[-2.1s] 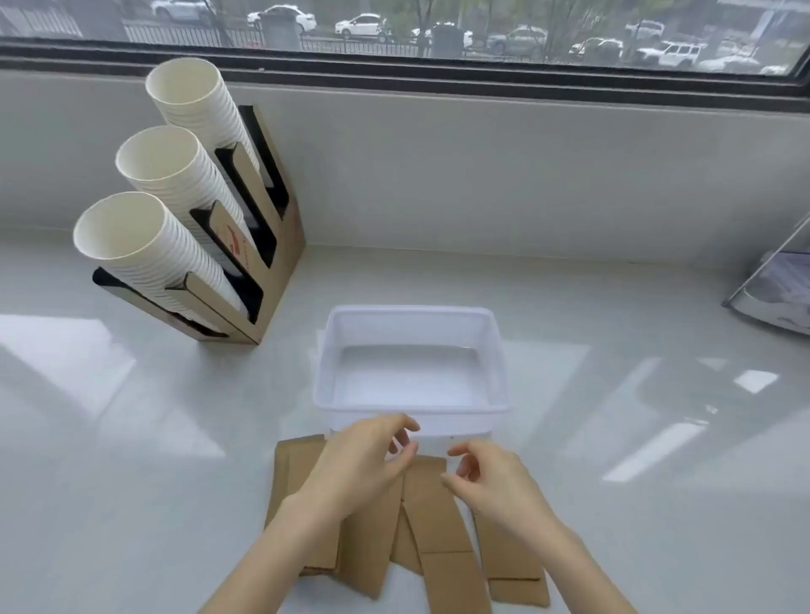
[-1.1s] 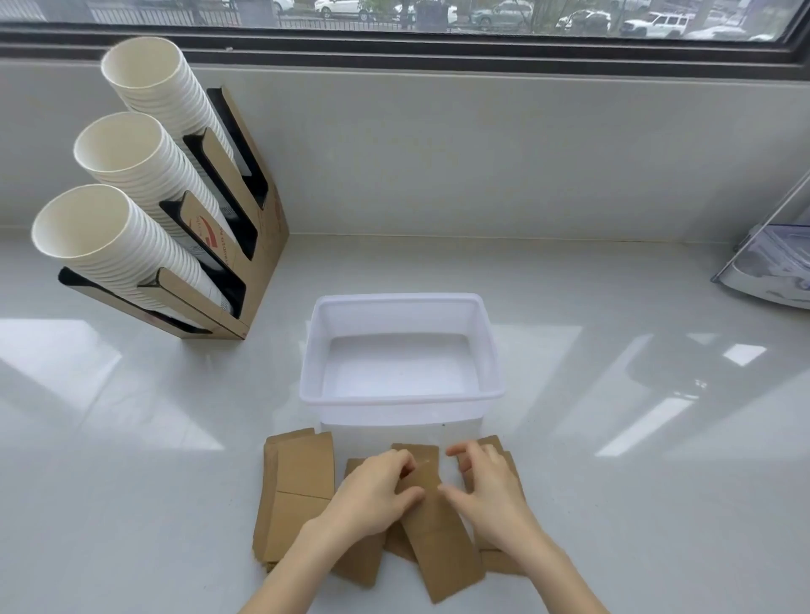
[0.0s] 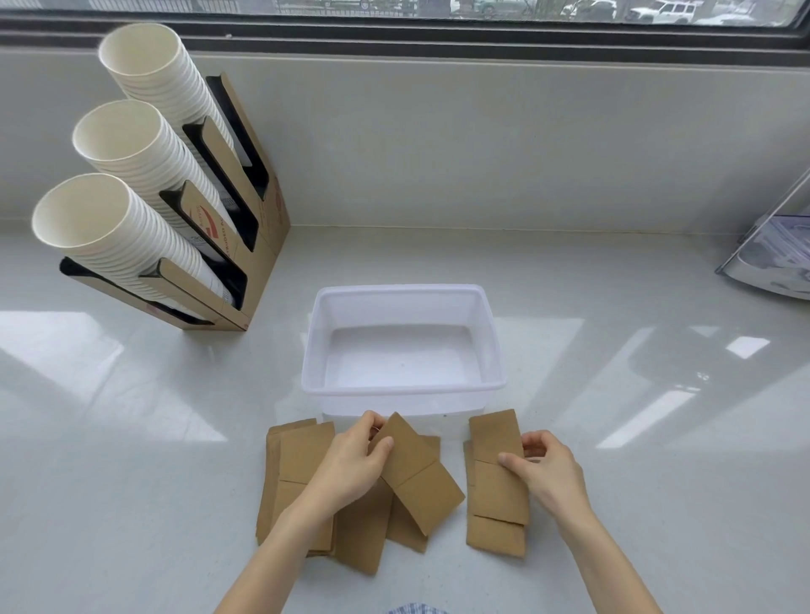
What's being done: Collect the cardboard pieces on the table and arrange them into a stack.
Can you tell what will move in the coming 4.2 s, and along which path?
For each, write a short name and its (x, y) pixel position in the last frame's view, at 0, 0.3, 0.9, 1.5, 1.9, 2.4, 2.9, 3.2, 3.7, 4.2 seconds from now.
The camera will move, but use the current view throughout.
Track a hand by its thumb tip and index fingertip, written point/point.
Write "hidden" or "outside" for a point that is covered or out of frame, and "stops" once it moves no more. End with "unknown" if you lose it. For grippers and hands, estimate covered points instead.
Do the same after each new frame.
brown cardboard sleeve: (497, 466) (487, 464) (436, 480) (423, 463) (405, 464) hidden hidden hidden hidden hidden
brown cardboard sleeve: (495, 532) (495, 532) (495, 532) (507, 485) (437, 458) (420, 459) (405, 460) (338, 455) (304, 452) (315, 441)
brown cardboard sleeve: (363, 520) (363, 520) (363, 520) (363, 520) (363, 520) (363, 520) (363, 520) (363, 520) (362, 512) (440, 470)
left hand: (391, 430)/(396, 432) (384, 429)/(393, 431) (410, 453)/(410, 451) (393, 441)/(396, 432) (398, 437)/(407, 432) (387, 439)/(408, 438) (377, 445)/(372, 421) (308, 442)/(315, 423) (277, 444)/(284, 423) (285, 432)/(294, 416)
right hand: (499, 451)/(512, 439) (493, 431)/(485, 428) (437, 442)/(433, 441) (480, 467)/(516, 441) (415, 470)/(425, 416) (409, 484)/(414, 421) (419, 448)/(419, 413) (413, 453)/(410, 429) (370, 487)/(386, 441) (440, 414)/(427, 399)

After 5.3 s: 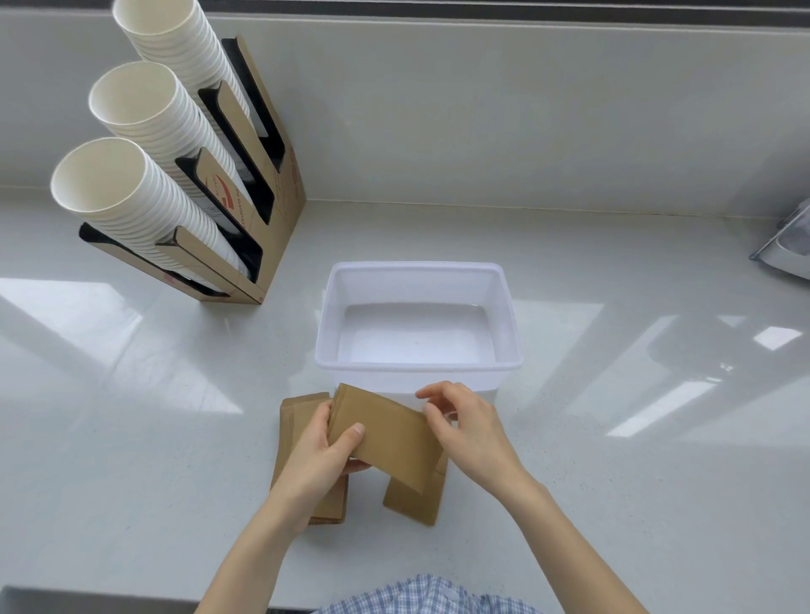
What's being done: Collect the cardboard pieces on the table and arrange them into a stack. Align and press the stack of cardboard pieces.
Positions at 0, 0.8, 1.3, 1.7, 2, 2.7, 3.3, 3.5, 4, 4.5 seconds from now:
brown cardboard sleeve: (385, 437) (364, 429) (383, 433) hidden hidden hidden hidden hidden hidden hidden
brown cardboard sleeve: (420, 487) (432, 456) (447, 437) (417, 443) (423, 443) (466, 432) (466, 442) (468, 442) (416, 424) (347, 438)
left hand: (360, 419)/(361, 395) (334, 412)/(336, 393) (360, 414)/(367, 393) (392, 419)/(394, 400) (396, 421)/(393, 398) (425, 434)/(419, 400) (428, 445)/(425, 429) (429, 438)/(427, 434) (378, 391)/(386, 384) (334, 388)/(328, 361)
right hand: (427, 398)/(412, 389) (444, 433)/(449, 399) (436, 397)/(417, 385) (405, 406)/(396, 387) (431, 403)/(433, 375) (484, 438)/(489, 395) (485, 453)/(484, 422) (488, 448)/(487, 419) (431, 434)/(438, 415) (371, 409)/(369, 402)

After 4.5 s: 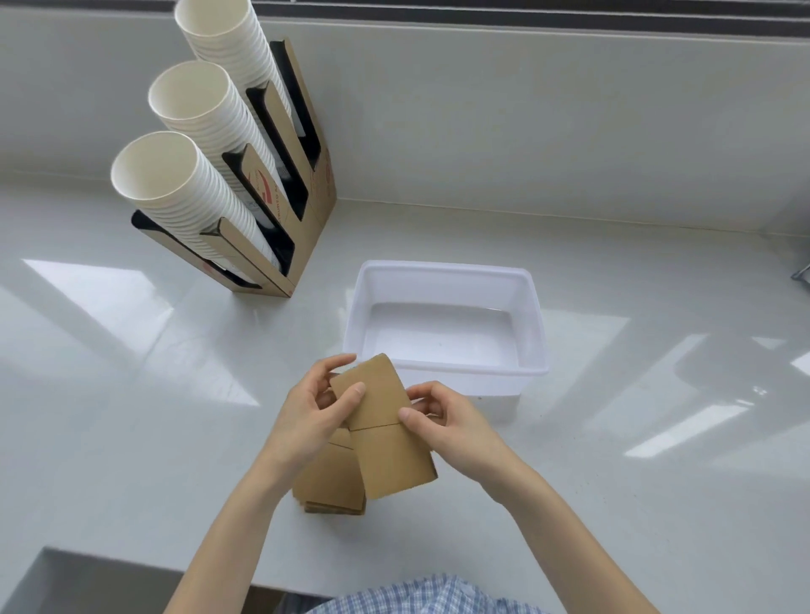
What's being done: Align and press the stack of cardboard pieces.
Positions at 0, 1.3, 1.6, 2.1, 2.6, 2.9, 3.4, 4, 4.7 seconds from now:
brown cardboard sleeve: (383, 425) (345, 446) (347, 452) (350, 451) (319, 421) (341, 417) (418, 425) (446, 447) (445, 453)
stack of brown cardboard sleeves: (332, 463) (339, 455) (347, 461) (349, 461) (322, 427) (344, 422) (423, 419) (451, 429) (448, 433)
left hand: (362, 381)/(357, 354) (345, 433)/(325, 412) (350, 443)/(341, 426) (349, 436)/(323, 419) (314, 410)/(304, 397) (343, 420)/(324, 387) (391, 445)/(374, 383) (425, 465)/(406, 385) (435, 469)/(416, 380)
right hand: (397, 404)/(394, 397) (346, 426)/(351, 417) (345, 431)/(351, 418) (348, 431)/(354, 410) (341, 444)/(376, 414) (365, 435)/(372, 410) (450, 439)/(471, 379) (468, 464)/(488, 389) (460, 472)/(495, 395)

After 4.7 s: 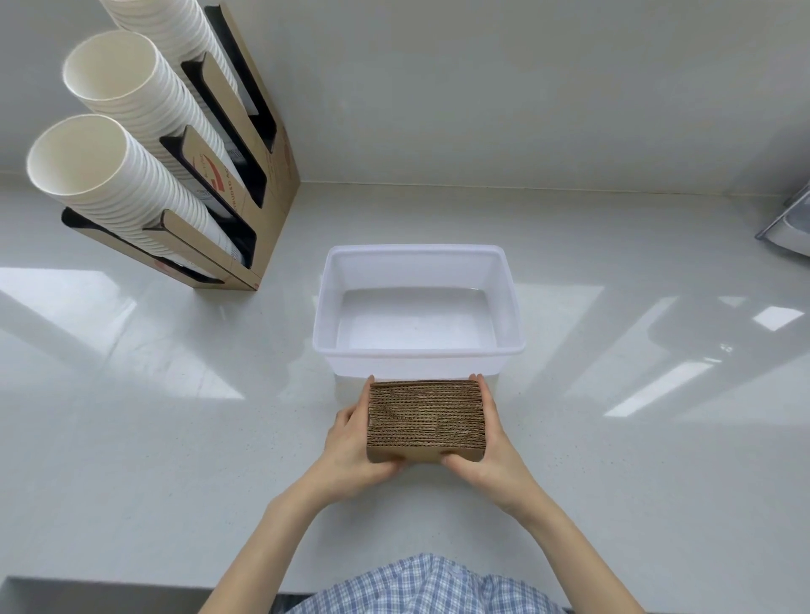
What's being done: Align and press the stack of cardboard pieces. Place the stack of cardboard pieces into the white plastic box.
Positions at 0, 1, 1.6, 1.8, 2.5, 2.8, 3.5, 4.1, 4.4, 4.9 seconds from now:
brown cardboard sleeve: (425, 441) (430, 437) (416, 408) (408, 407) (402, 403) (409, 365) (414, 275) (373, 291) (352, 307) (350, 308)
stack of brown cardboard sleeves: (427, 420) (431, 427) (416, 409) (408, 408) (403, 410) (408, 371) (409, 281) (374, 296) (355, 311) (351, 312)
left hand: (415, 459)/(392, 369) (402, 456)/(390, 391) (379, 408)/(388, 369) (371, 393)/(390, 367) (370, 379)/(390, 352) (389, 330)/(400, 320) (318, 257)/(336, 253) (321, 281)/(323, 263) stops
right hand: (442, 457)/(473, 377) (449, 454)/(457, 385) (432, 423)/(438, 377) (427, 396)/(434, 391) (421, 415)/(408, 381) (417, 384)/(396, 366) (421, 290)/(400, 293) (368, 296)/(369, 304) (339, 305)/(359, 315) (336, 288)/(352, 308)

